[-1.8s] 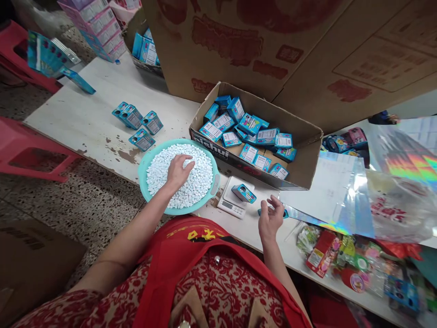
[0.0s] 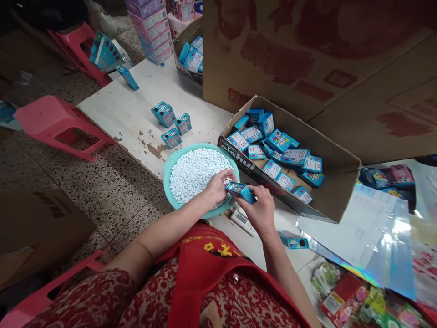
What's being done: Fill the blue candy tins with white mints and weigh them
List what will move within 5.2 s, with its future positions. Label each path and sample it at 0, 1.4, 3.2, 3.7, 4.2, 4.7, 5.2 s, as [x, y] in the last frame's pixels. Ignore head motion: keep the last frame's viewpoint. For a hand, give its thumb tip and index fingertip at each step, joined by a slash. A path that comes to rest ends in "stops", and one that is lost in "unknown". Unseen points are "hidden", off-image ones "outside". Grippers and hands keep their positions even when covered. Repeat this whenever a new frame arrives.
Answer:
blue candy tin: [240, 191] [266, 210] [242, 190] [245, 190] [248, 192] [247, 191] [268, 207]
left hand: [229, 170]/[233, 172] [242, 166]/[240, 169] [233, 168]/[237, 172] [237, 172]/[236, 167] [247, 176]/[243, 183] [249, 179]/[246, 184] [226, 170]/[225, 169]
right hand: [237, 194]/[242, 188] [285, 233]/[288, 231] [238, 190]/[244, 187] [241, 191]/[247, 186] [245, 193]/[250, 187] [245, 192]/[250, 185] [268, 210]/[274, 207]

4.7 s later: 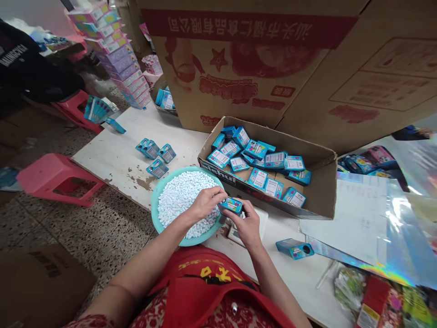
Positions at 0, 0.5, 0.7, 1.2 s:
blue candy tin: [231, 206] [260, 218] stops
left hand: [226, 194]/[226, 200] [208, 189]/[209, 188] [210, 190]/[211, 190] [212, 192]/[212, 192]
right hand: [226, 208]/[231, 200] [258, 221]/[265, 216] [257, 223]/[265, 217] [267, 249]/[274, 249]

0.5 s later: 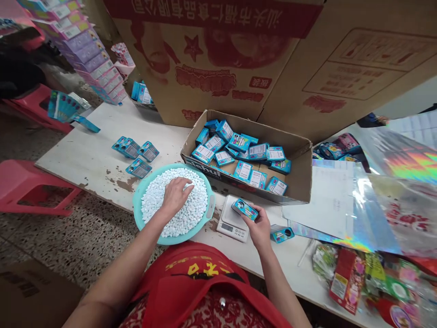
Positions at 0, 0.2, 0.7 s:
right hand: [242, 213]/[249, 207] [242, 215]/[250, 209] [253, 238]/[260, 237]

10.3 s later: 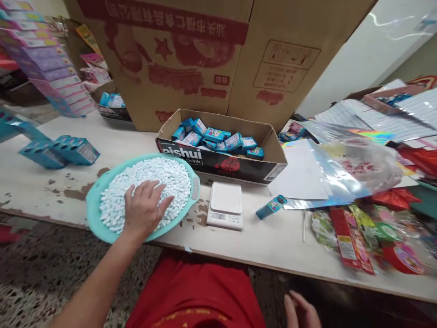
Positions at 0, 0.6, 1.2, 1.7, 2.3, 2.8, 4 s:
blue candy tin: [271, 207] [274, 208] [277, 205] [235, 196] [165, 180] [164, 179] [164, 174]
left hand: [170, 198]/[166, 188] [148, 197]/[136, 186] [156, 189]/[153, 179] [158, 183]/[155, 183] [137, 154]/[140, 160] [142, 139]/[146, 151] [151, 139]/[151, 149]

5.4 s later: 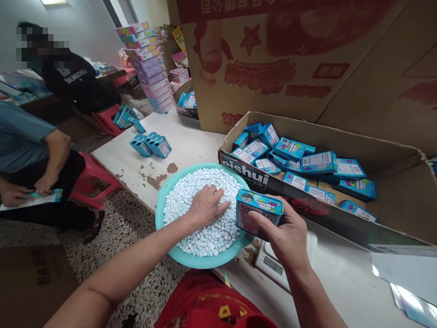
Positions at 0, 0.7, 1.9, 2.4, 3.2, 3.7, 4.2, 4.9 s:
blue candy tin: [259, 212] [219, 208] [228, 200] [234, 207] [306, 228] [301, 236] stops
blue candy tin: [318, 163] [318, 163] [318, 163] [318, 163] [318, 163] [318, 163] [301, 180] [255, 224]
left hand: [226, 200]/[222, 199] [209, 165]/[206, 174] [223, 158]/[218, 170] [232, 161]/[223, 170] [220, 189]/[217, 182] [226, 201]/[215, 191] [221, 195]/[218, 195] [204, 174]/[203, 181]
right hand: [250, 211]/[257, 202] [213, 211]/[220, 203] [220, 205]/[223, 195] [222, 210]/[225, 199] [291, 229]/[300, 220] [352, 176]/[377, 165] unknown

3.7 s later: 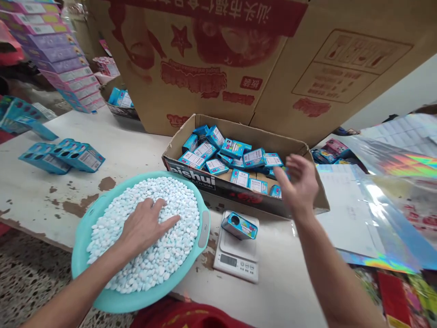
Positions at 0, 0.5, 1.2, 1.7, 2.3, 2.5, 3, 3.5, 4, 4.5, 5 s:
blue candy tin: [254, 159] [239, 180] [199, 237] [171, 226] [173, 224] [171, 229] [172, 225] [172, 225] [173, 225] [206, 215] [197, 229]
left hand: [175, 214]/[165, 205] [168, 210]/[167, 209] [142, 191]/[141, 199] [137, 182]/[140, 194] [148, 181]/[150, 193] [149, 180]/[152, 191] [145, 180]/[150, 190] [145, 185]/[153, 191] [135, 187]/[146, 187] [183, 224]/[179, 211] [161, 204]/[159, 213]

